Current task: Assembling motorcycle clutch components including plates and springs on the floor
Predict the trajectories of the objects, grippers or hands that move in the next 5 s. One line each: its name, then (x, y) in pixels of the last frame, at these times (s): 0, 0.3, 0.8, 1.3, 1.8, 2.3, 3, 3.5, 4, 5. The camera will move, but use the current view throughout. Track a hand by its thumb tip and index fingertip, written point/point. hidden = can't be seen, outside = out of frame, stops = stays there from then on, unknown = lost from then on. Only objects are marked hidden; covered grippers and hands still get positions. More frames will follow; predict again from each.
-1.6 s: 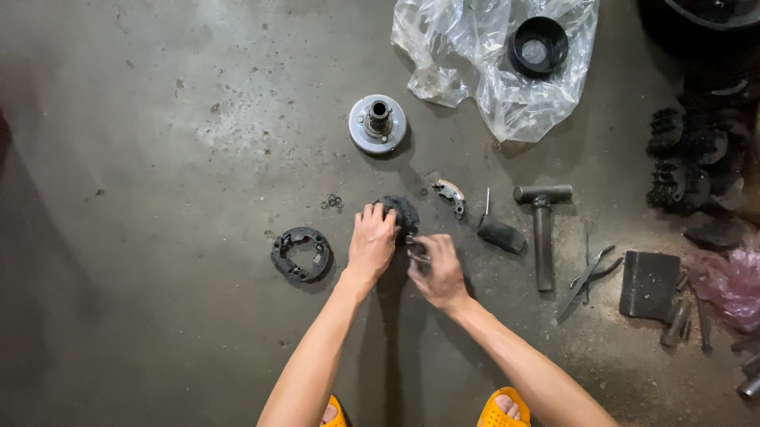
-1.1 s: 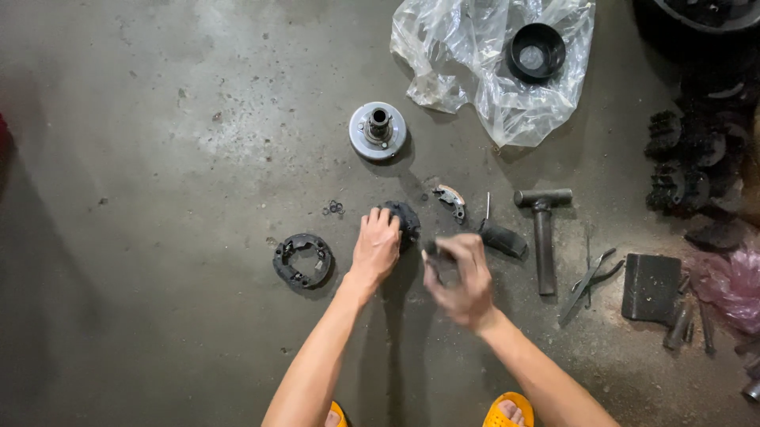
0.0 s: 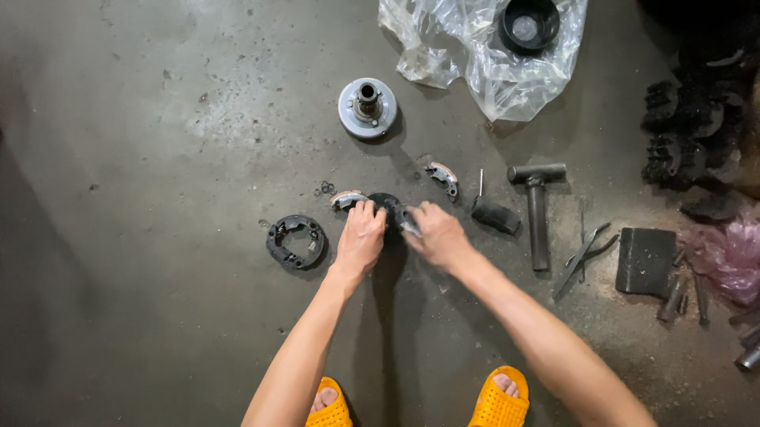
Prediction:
round clutch base plate with hub: (384, 216) (385, 217) (389, 216) (385, 219) (390, 217) (390, 220) (397, 223) (392, 224) (398, 225) (406, 229)
silver curved clutch shoe: (408, 222) (408, 223) (398, 181) (398, 181) (398, 181) (398, 181) (382, 205) (371, 223) hidden hidden
silver curved clutch shoe: (443, 177) (443, 177) (458, 166) (438, 229) (454, 224) (415, 237) (409, 209) (409, 209) hidden hidden
silver curved clutch shoe: (347, 199) (347, 199) (347, 199) (347, 199) (347, 199) (347, 199) (347, 199) (376, 263) (412, 262) hidden
left hand: (385, 228)/(380, 213) (386, 228)/(379, 216) (395, 220)/(379, 213) (405, 238)/(410, 234) (383, 225)/(382, 211) (389, 232)/(386, 219) (384, 223)/(401, 187) (374, 241)/(366, 230) (385, 244)/(389, 197) (394, 265)/(402, 208)
right hand: (411, 233)/(408, 212) (412, 238)/(408, 211) (452, 178)/(459, 172) (445, 214)/(425, 213) (440, 239)/(443, 211) (420, 254)/(414, 229) (441, 228)/(443, 211) (432, 225)/(422, 194) (406, 271)/(414, 241) (455, 225)/(447, 202)

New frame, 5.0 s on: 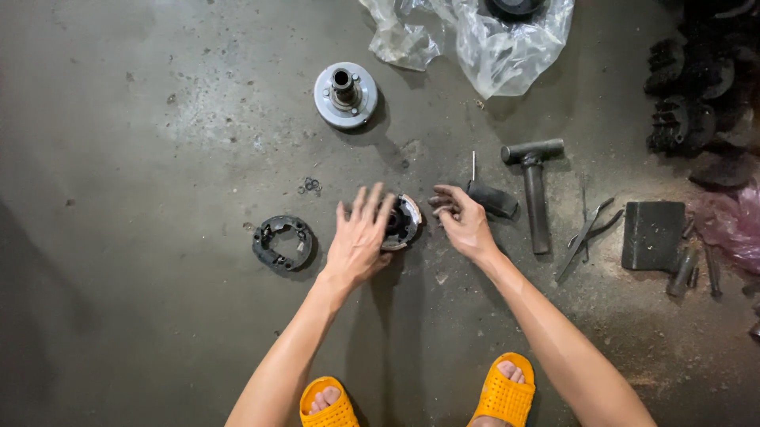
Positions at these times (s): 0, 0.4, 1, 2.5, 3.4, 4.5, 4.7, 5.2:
round clutch base plate with hub: (394, 222) (383, 217) (298, 279) (387, 227) (378, 223) (372, 225) stops
left hand: (385, 259)/(388, 199) (389, 253)/(385, 185) (247, 269)/(290, 230) (380, 268)/(361, 246) (391, 253)/(352, 210) (373, 259)/(356, 219) (374, 255)/(359, 215) (378, 251)/(363, 212)
right hand: (445, 214)/(435, 189) (451, 211)/(441, 189) (351, 213)/(323, 203) (423, 221)/(407, 203) (408, 205)/(427, 186) (398, 232)/(386, 217) (407, 252)/(406, 229) (396, 258)/(392, 232)

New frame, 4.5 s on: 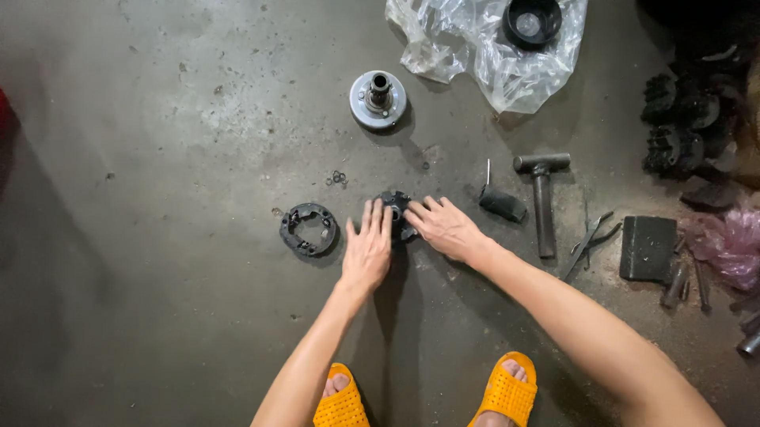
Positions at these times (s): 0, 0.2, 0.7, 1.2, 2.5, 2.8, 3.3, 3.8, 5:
round clutch base plate with hub: (395, 216) (394, 215) (393, 214) (392, 210) (390, 201) (391, 203) (391, 203) (391, 203) (404, 237)
left hand: (393, 249)/(381, 210) (393, 246)/(383, 206) (398, 242)/(388, 204) (396, 239)/(389, 202) (408, 224)/(378, 203) (402, 230)/(380, 200) (400, 229)/(380, 202) (400, 237)/(378, 195) (414, 271)/(378, 205)
right hand: (420, 223)/(410, 209) (425, 244)/(425, 223) (414, 250)/(412, 225) (417, 242)/(412, 221) (460, 243)/(457, 218) (428, 234)/(423, 207) (422, 235)/(417, 211) (441, 200)/(437, 171) (437, 195)/(438, 219)

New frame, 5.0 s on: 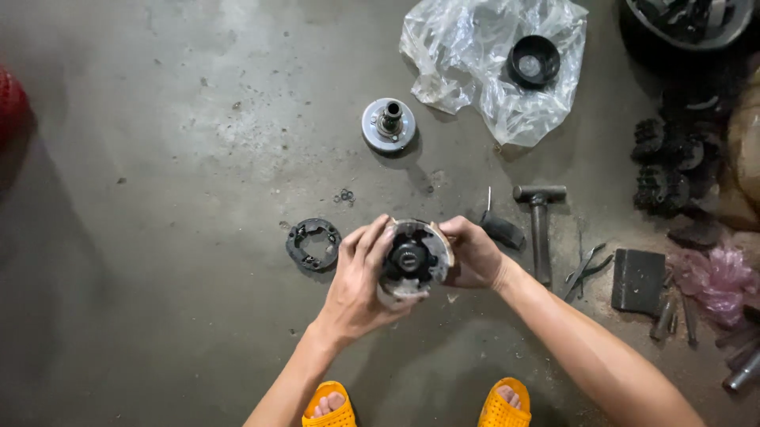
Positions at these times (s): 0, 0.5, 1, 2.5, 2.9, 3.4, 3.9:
round clutch base plate with hub: (412, 259) (412, 292) (416, 294) (388, 276) stops
left hand: (420, 292)/(392, 226) (423, 335)/(362, 267) (428, 342)/(359, 271) (401, 331)/(368, 225) (395, 341)/(370, 236) (399, 339)/(366, 242) (393, 339)/(365, 235)
right hand: (444, 220)/(444, 243) (452, 245)/(458, 267) (455, 243)/(466, 269) (399, 324)/(388, 218) (398, 335)/(387, 223) (400, 339)/(387, 223) (397, 332)/(388, 222)

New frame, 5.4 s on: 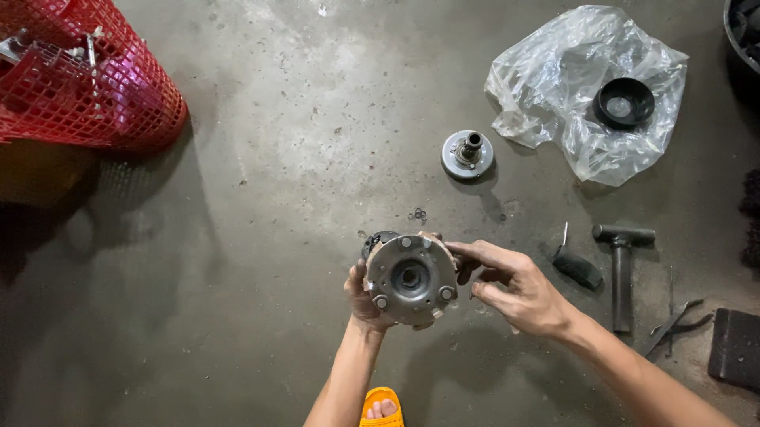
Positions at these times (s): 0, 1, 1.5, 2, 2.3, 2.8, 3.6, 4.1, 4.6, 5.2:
round clutch base plate with hub: (411, 279) (483, 268) (480, 273) (480, 273) (480, 273) (480, 273) (480, 273) (481, 273) (477, 273) (479, 266)
left hand: (358, 266)/(397, 247) (481, 302)/(506, 268) (463, 297)/(456, 263) (460, 310)/(457, 279) (442, 315)/(438, 286) (402, 251)/(401, 237) (448, 226)/(448, 223) (467, 261)/(468, 258) (404, 228)/(406, 224) (421, 223)/(422, 217)
right hand: (474, 284)/(447, 243) (546, 247)/(546, 245) (506, 226)/(507, 214) (507, 221)/(511, 215) (497, 230)/(497, 221) (480, 252)/(487, 248) (489, 237)/(490, 224) (500, 271)/(500, 269) (496, 286)/(505, 281) (500, 256)/(503, 254)

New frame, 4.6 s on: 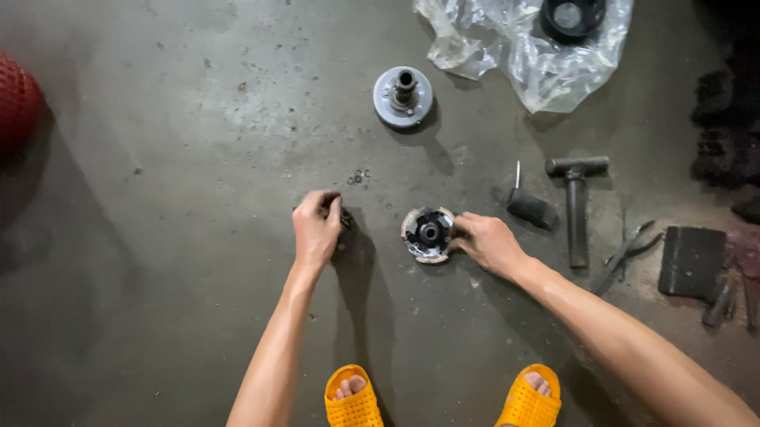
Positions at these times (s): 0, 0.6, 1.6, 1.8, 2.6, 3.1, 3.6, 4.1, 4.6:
round clutch base plate with hub: (429, 234) (427, 232) (430, 197) (431, 201) (431, 200) stops
black ring of worn clutch shoes: (332, 228) (332, 228) (332, 228) (332, 228) (329, 231) (355, 231) (352, 237) (350, 233) (328, 227)
left hand: (339, 201)/(341, 196) (361, 188)/(361, 182) (401, 232)/(394, 212) (373, 251)/(375, 237) (317, 237)/(298, 232) (336, 236)/(333, 221) (324, 234)/(334, 220) (337, 238)/(335, 234) (321, 226)/(325, 225)
right hand: (450, 246)/(458, 239) (449, 217)/(452, 215) (424, 204)/(423, 202) (417, 192)/(417, 191) (413, 194)/(413, 183) (371, 232)/(372, 208) (368, 233)/(363, 219) (362, 235)/(362, 213) (373, 212)/(381, 192)

